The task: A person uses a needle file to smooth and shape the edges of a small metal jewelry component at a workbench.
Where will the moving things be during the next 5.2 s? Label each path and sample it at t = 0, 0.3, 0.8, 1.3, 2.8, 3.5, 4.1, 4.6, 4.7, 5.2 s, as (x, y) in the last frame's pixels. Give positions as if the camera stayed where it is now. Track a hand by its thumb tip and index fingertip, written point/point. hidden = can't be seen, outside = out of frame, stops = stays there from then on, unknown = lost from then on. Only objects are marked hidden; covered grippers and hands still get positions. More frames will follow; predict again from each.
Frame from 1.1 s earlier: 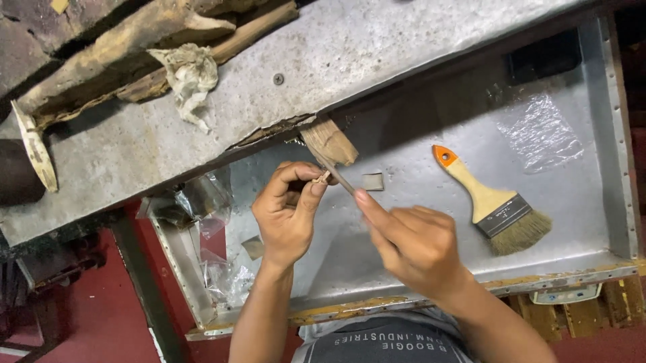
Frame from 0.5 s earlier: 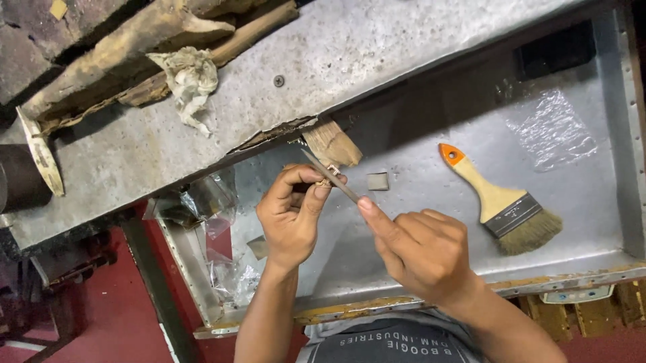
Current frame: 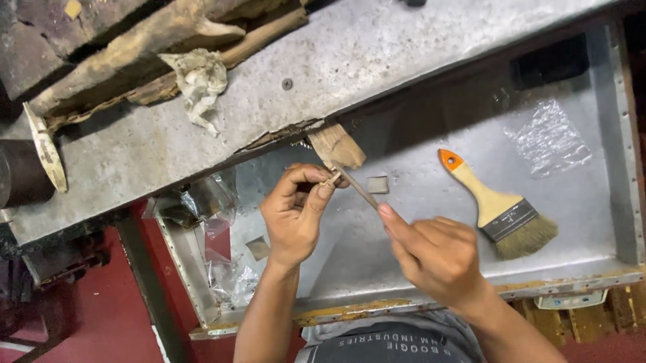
steel needle file: (363, 194) (400, 209) (352, 246) stops
wooden paintbrush with orange tip: (496, 206) (496, 206) (488, 205) (445, 226) (472, 207) stops
small metal jewelry component: (332, 178) (330, 199) (338, 227) hidden (365, 265) (360, 263) (360, 263) (361, 264) (361, 264) (361, 240)
left hand: (328, 183)/(327, 179) (320, 208)/(318, 199) (320, 240)/(322, 229) (341, 239)/(342, 242) (335, 269)/(344, 247) (353, 288)/(330, 261) (351, 287)/(329, 262) (352, 287)/(329, 262) (352, 287)/(330, 263) (348, 285)/(322, 245)
right hand: (395, 222)/(387, 208) (437, 222)/(433, 209) (478, 233)/(514, 188) (410, 233)/(432, 216) (361, 279)/(362, 269) (359, 281)/(362, 267) (360, 281)/(363, 264) (361, 281)/(365, 265) (361, 283)/(364, 266) (356, 258)/(358, 246)

